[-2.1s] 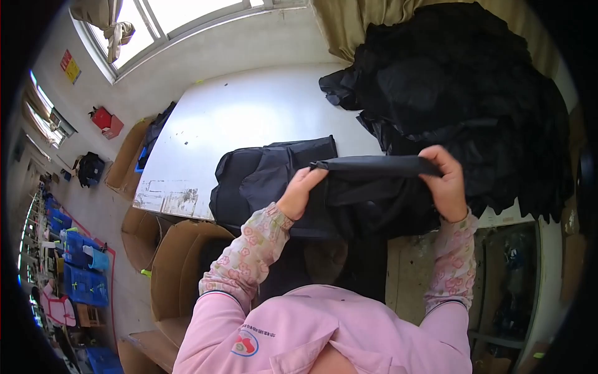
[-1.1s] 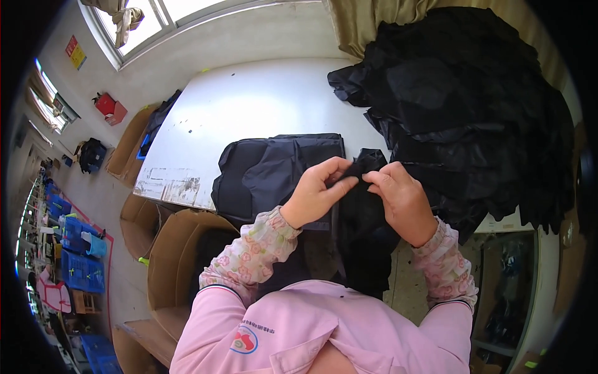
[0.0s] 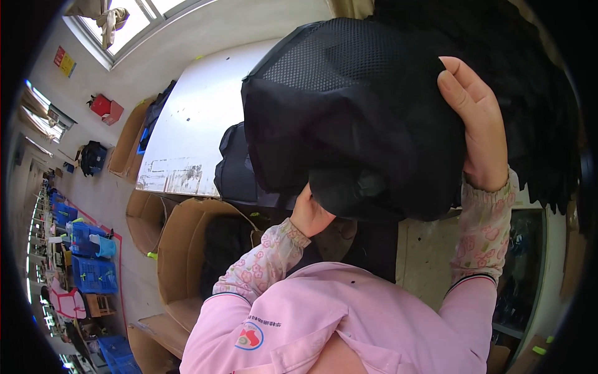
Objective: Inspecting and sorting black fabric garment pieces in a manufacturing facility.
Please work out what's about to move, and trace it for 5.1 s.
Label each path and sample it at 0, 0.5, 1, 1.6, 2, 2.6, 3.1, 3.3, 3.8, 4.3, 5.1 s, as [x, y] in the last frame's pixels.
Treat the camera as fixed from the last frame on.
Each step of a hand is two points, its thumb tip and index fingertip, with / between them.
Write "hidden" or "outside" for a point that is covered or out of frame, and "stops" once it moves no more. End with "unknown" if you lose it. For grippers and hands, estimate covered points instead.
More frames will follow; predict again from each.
black fabric panel with mesh: [350, 122] [337, 174] [318, 138] [281, 138] [282, 157] stops
black fabric panel with mesh: [424, 61] [424, 61] [424, 61] [424, 61] [424, 61] [427, 76] [423, 114] [428, 117] [418, 113] [386, 141] [434, 202]
left hand: [319, 178]/[344, 172] [233, 158]/[256, 148] [274, 151]/[287, 149] [208, 142]/[206, 139] [325, 201]/[323, 173] [325, 205]/[323, 177] [325, 202]/[324, 174] [333, 194]/[334, 161] [391, 164]/[391, 116] [306, 113]/[324, 102] [360, 236]/[382, 210]
right hand: [441, 77]/[424, 66] [428, 128]/[430, 127] [295, 5]/[291, 13] [349, 129]/[355, 108] [351, 156]/[357, 144] [419, 127]/[420, 126] [452, 161]/[473, 144] [465, 151]/[475, 143] [434, 43]/[425, 53] [356, 153]/[365, 123] [421, 108]/[422, 106]

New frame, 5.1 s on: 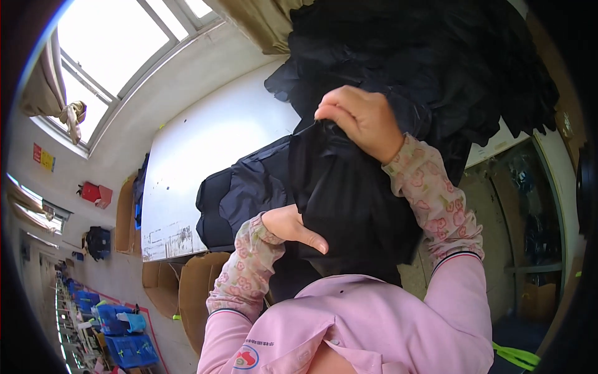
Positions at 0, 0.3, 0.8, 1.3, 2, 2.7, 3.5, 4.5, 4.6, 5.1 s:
black fabric panel with mesh: [350, 201] [314, 209] [324, 188] [276, 211] [280, 150] [268, 213] [233, 146] [191, 164] [236, 134] [250, 200]
left hand: [324, 249]/[339, 218] [276, 213]/[288, 184] [270, 215]/[294, 193] [253, 164]/[275, 171] [276, 243]/[303, 222] [218, 215]/[238, 197] [228, 102]/[204, 95] [257, 199]/[275, 194] [214, 197]/[225, 191] [231, 206]/[216, 190]
right hand: [321, 113]/[326, 110] [347, 138]/[336, 124] [394, 118]/[387, 92] [337, 166]/[337, 156] [345, 35]/[328, 44] [352, 132]/[358, 127] [379, 85]/[379, 81] [132, 91]/[139, 71] [199, 63]/[200, 50] [303, 199]/[313, 180]

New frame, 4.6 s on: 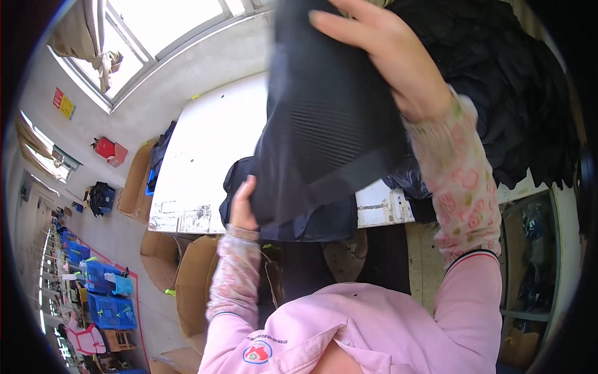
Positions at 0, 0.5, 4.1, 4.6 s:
black fabric panel with mesh: [322, 122] [291, 193] [269, 195] [269, 195]
black fabric panel with mesh: [425, 138] [425, 138] [326, 133] [323, 123]
left hand: [253, 180]/[265, 176] [263, 192]/[251, 172] [360, 125]/[368, 120] [347, 124]/[352, 138]
right hand: [320, 34]/[308, 21] [338, 201]/[350, 184] unknown

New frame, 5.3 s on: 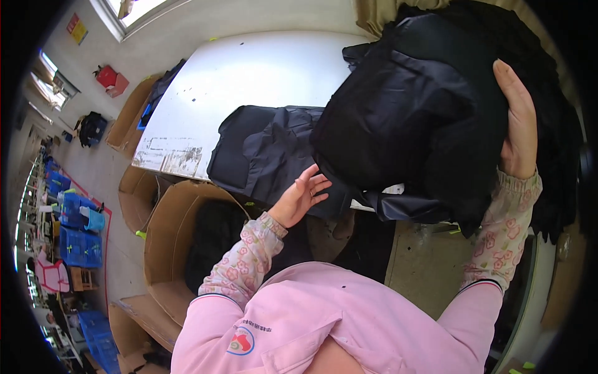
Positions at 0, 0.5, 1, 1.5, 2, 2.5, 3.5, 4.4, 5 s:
black fabric panel with mesh: [406, 122] [380, 127] [390, 152] [406, 133] [320, 147] [321, 103] [318, 140] stops
black fabric panel with mesh: hidden hidden hidden hidden hidden hidden [409, 146] [385, 186] [395, 181]
left hand: [299, 176]/[326, 165] [370, 157]/[387, 162] [285, 139]/[312, 143] [266, 113]/[273, 118] [337, 187]/[348, 197] [222, 123]/[226, 117] [324, 200]/[326, 173] [400, 155]/[402, 145] [379, 124]/[386, 123]
right hand: [504, 68]/[491, 60] [432, 115]/[436, 111] [450, 126]/[451, 128] [490, 103]/[472, 87] outside [387, 77]/[394, 51] [417, 176]/[416, 166] [377, 192]/[386, 179] [424, 171]/[420, 162]

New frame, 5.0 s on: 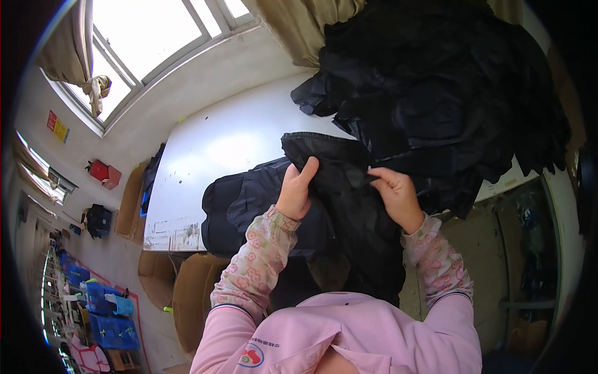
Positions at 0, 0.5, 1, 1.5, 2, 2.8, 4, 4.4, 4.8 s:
black fabric panel with mesh: [350, 201] [373, 218] [350, 214] [345, 218] [353, 223] [351, 139] [270, 163] [257, 164] [267, 209]
left hand: [313, 160]/[324, 154] [329, 234]/[343, 206] [320, 176]/[338, 172] [296, 157]/[309, 153] [306, 160]/[305, 176] [331, 207]/[341, 197] [291, 192]/[304, 192] [243, 208]/[253, 214] [221, 204]/[207, 193]
right hand: [375, 180]/[369, 174] [382, 181]/[377, 172] [360, 191]/[362, 177] [374, 191]/[375, 175] [380, 197]/[379, 184] [411, 70]/[399, 74] [204, 77]/[222, 51] [168, 86]/[193, 51] [312, 203]/[324, 187]

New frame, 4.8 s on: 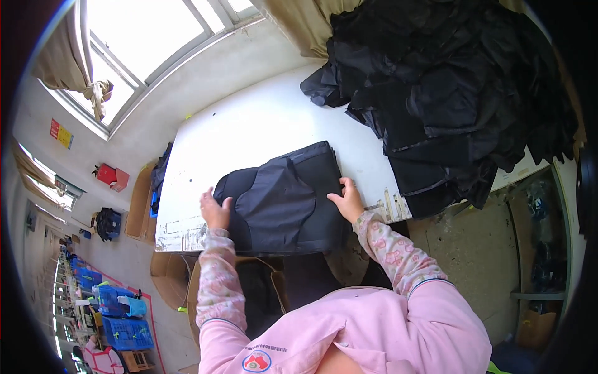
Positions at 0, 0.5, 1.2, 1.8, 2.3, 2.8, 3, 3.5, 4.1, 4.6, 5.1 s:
black fabric panel with mesh: [280, 204] [267, 204] stops
black fabric panel with mesh: [444, 108] [444, 108] [371, 171] [364, 187] [358, 203] [335, 199] [359, 203] [345, 202] [386, 230] [355, 218] [348, 234]
left hand: [231, 201]/[216, 190] [331, 230]/[323, 203] [361, 192]/[352, 171] [346, 171]/[343, 169] [336, 193]/[332, 194] [337, 191]/[335, 177] [342, 217]/[346, 168] [339, 188]/[341, 170] [345, 259]/[362, 230] [326, 168]/[337, 165] [302, 160]/[305, 176]
right hand: [327, 196]/[339, 179] [427, 127]/[425, 111] [363, 151]/[358, 135] [381, 209]/[371, 151] [383, 187]/[380, 172] [363, 232]/[352, 193] [366, 202]/[363, 175] [345, 236]/[348, 185] [402, 164]/[405, 152] [383, 186]/[378, 172] [390, 189]/[394, 180]

